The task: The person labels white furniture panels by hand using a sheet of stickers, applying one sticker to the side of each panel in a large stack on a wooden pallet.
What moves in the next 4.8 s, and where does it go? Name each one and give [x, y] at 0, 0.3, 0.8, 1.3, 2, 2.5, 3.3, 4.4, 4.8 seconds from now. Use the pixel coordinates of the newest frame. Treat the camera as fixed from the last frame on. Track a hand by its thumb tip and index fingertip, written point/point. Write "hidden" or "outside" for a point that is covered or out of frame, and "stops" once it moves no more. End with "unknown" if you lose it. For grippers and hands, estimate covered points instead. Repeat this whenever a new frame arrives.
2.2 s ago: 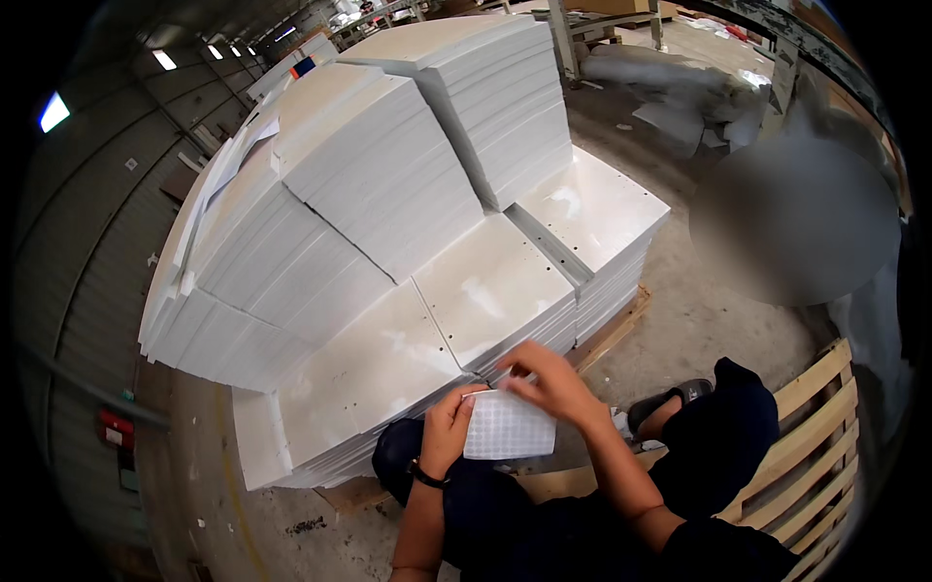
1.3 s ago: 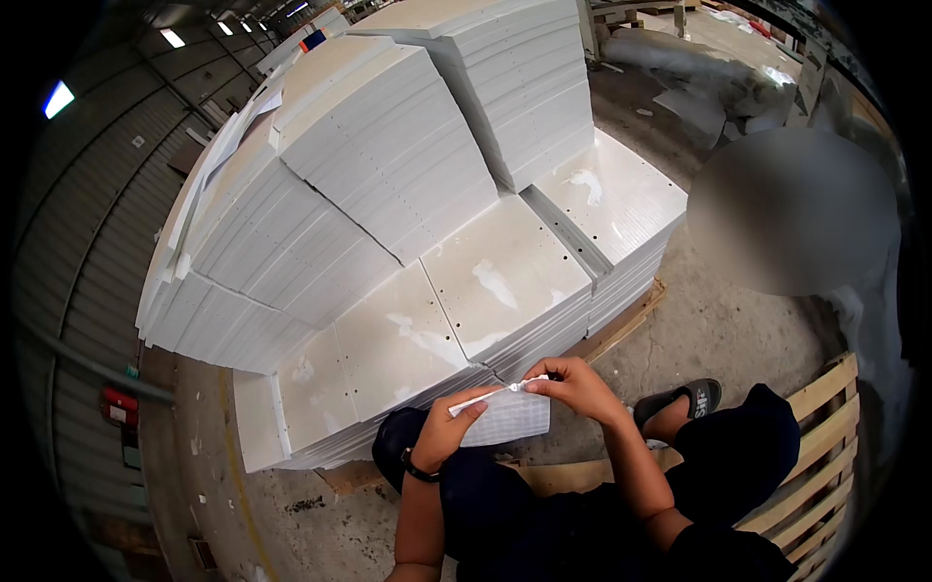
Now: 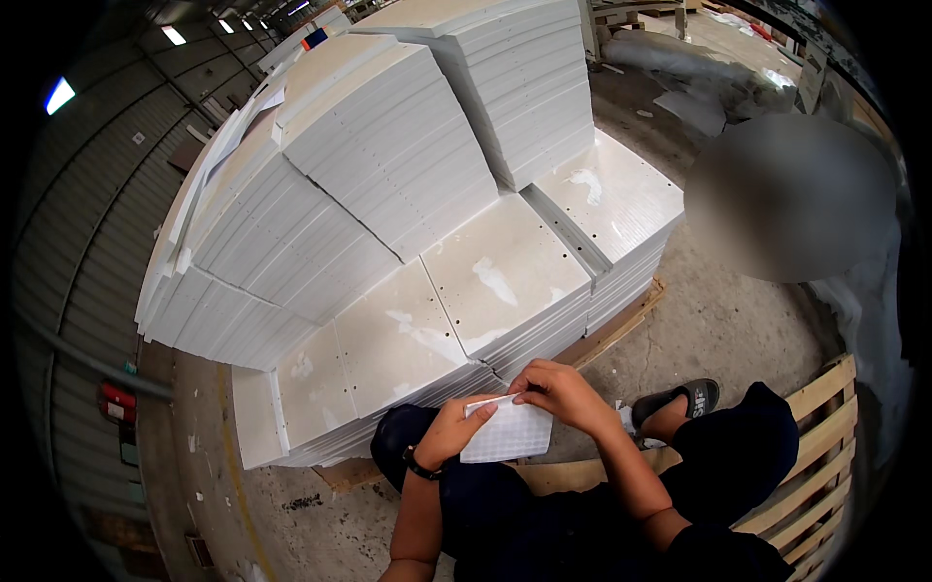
white sticker sheet: [508, 431] [506, 434] [505, 434] [499, 417] stops
left hand: [495, 405]/[501, 398] [497, 407]/[503, 400] [488, 400]/[498, 401] [468, 385]/[476, 384] [464, 382]/[467, 374] [467, 384]/[467, 373] [471, 382]/[473, 380] [475, 384]/[480, 382] [476, 385]/[482, 384]
right hand: [519, 401]/[517, 390] [520, 405]/[517, 395] [521, 400]/[515, 391] [525, 397]/[515, 392] [544, 323]/[551, 323] [528, 332]/[538, 331] [552, 329]/[556, 326] [531, 371]/[527, 361] [531, 380]/[528, 375]

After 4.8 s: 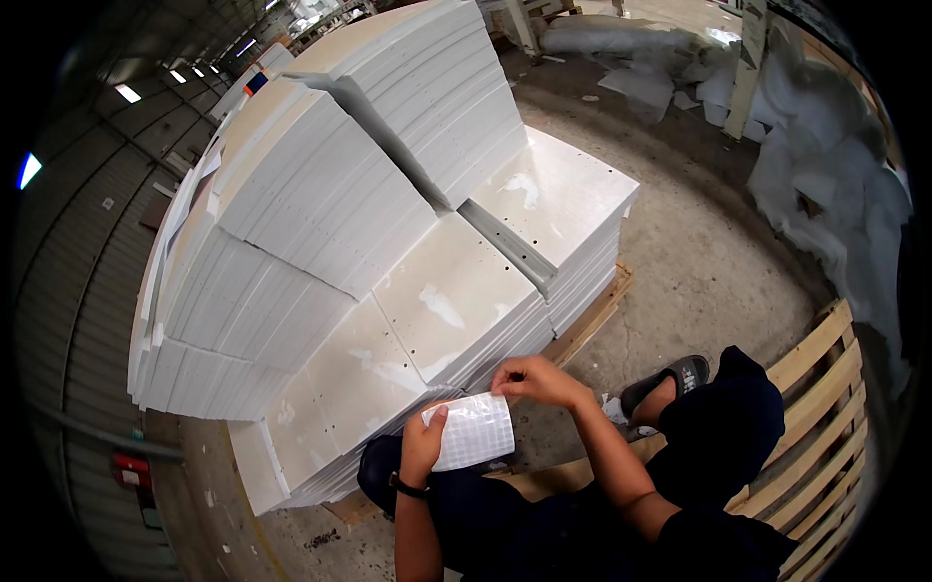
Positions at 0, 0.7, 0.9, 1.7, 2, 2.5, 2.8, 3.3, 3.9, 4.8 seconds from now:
white sticker sheet: [472, 431] [471, 429] [470, 427] [462, 403] [455, 401] [467, 385] [458, 365] [444, 376] [453, 406] [479, 441]
left hand: [447, 407]/[454, 404] [444, 404]/[449, 400] [445, 404]/[451, 400] [433, 404]/[440, 396] [438, 416]/[440, 404] [450, 421]/[401, 382] [448, 435]/[398, 378] [462, 420]/[445, 401] [451, 416]/[441, 410] [461, 417]/[464, 408]
right hand: [500, 394]/[497, 389] [510, 346]/[520, 344] [501, 357]/[505, 343] [514, 347]/[517, 343] [484, 387]/[472, 369] [497, 397]/[488, 378] [498, 399]/[488, 380] [479, 410]/[469, 387] [488, 406]/[494, 397] [477, 425]/[476, 406]

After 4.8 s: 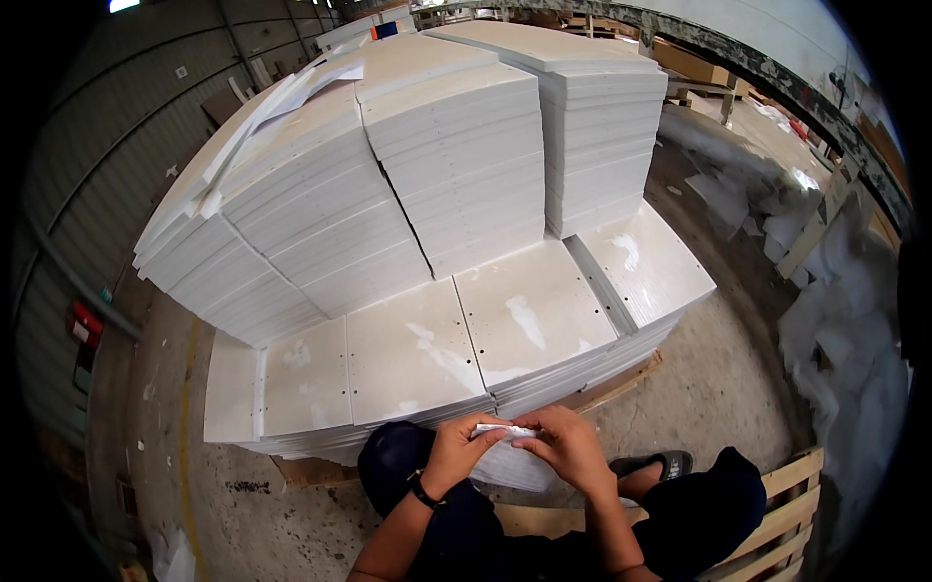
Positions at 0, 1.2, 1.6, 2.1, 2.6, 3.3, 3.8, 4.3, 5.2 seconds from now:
left hand: [503, 430]/[506, 423] [496, 431]/[503, 412] [481, 426]/[486, 400] [478, 422]/[484, 395] [478, 421]/[486, 393] [479, 422]/[487, 395] [479, 421]/[488, 394] [478, 421]/[488, 393] [497, 430]/[499, 427]
right hand: [520, 442]/[525, 424] [516, 432]/[512, 420] [530, 427]/[526, 418] [536, 392]/[540, 392] [535, 395]/[543, 391] [537, 397]/[544, 390] [536, 400]/[545, 390] [548, 393]/[557, 389] [525, 430]/[526, 414]

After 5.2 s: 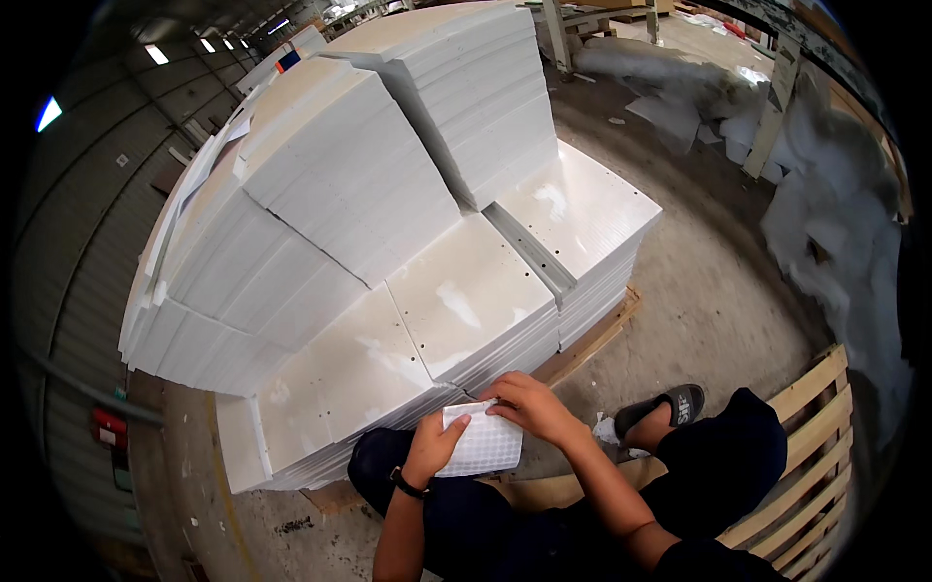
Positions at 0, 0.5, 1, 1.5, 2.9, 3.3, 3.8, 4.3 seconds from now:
white sticker sheet: [481, 441] [479, 444] [469, 438] [466, 439] stops
left hand: [466, 417]/[470, 412] [460, 417]/[466, 413] [454, 414]/[453, 408] [450, 414]/[447, 414] stops
right hand: [490, 411]/[486, 396] [495, 411]/[487, 402] [523, 379]/[522, 375] [508, 374]/[515, 372] [524, 375]/[529, 370] [512, 378]/[516, 371] [510, 380]/[513, 365] [529, 371]/[530, 365]

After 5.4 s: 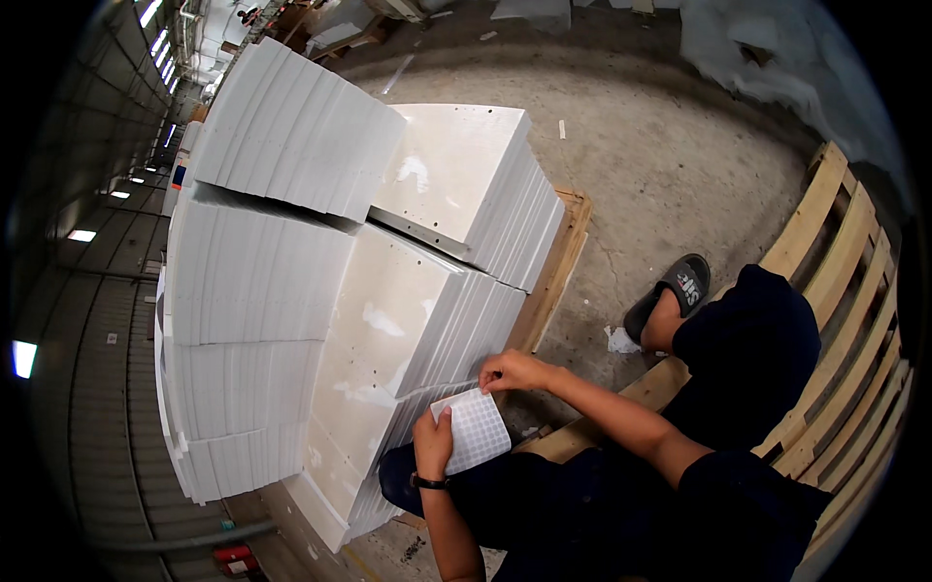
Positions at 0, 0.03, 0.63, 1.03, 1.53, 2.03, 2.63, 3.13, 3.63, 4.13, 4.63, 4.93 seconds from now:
white sticker sheet: [472, 429] [472, 429] [472, 431] [471, 430] [469, 432] [463, 407] [452, 378] [427, 376] [409, 391] [420, 417] [454, 430] [457, 426]
left hand: [446, 408]/[445, 406] [446, 409]/[445, 407] [446, 409]/[442, 412] [446, 410]/[443, 411] [444, 411]/[442, 412] [438, 402]/[436, 395] [446, 408]/[423, 384] [416, 427]/[368, 404] [424, 419]/[408, 413] [418, 421]/[411, 421] [412, 421]/[427, 414] [433, 414]/[447, 403]
right hand: [485, 390]/[484, 385] [486, 390]/[485, 386] [499, 342]/[502, 338] [506, 333]/[508, 330] [500, 340]/[507, 334] [504, 317]/[513, 318] [468, 369]/[473, 367] [451, 403]/[435, 389] [440, 413]/[422, 398] [442, 411]/[431, 402] [447, 398]/[446, 387] [453, 397]/[435, 374]

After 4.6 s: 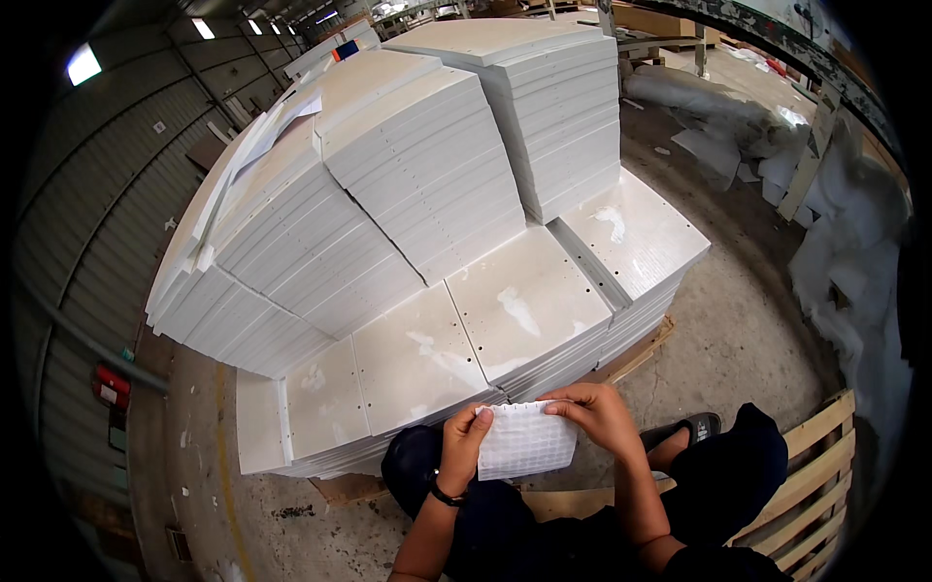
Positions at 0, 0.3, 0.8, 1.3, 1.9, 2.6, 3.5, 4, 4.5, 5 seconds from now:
white sticker sheet: [524, 439] [522, 438] [522, 458] [528, 475] [522, 472] [510, 456] [505, 454] [507, 454] [512, 454] [533, 440]
left hand: [487, 411]/[498, 413] [503, 416]/[515, 414] [519, 428]/[521, 433] [515, 429]/[520, 435] [492, 427]/[508, 421] [480, 421]/[491, 407] [478, 420]/[488, 406] [481, 420]/[490, 405] [489, 423]/[498, 408] [504, 416]/[516, 408]
right hand: [547, 408]/[544, 399] [544, 410]/[542, 383] [531, 421]/[522, 409] [527, 427]/[518, 416] [522, 424]/[511, 413] [552, 409]/[548, 403] [545, 395]/[554, 391] [551, 397]/[556, 392] [552, 393]/[559, 390] [587, 361]/[591, 348]

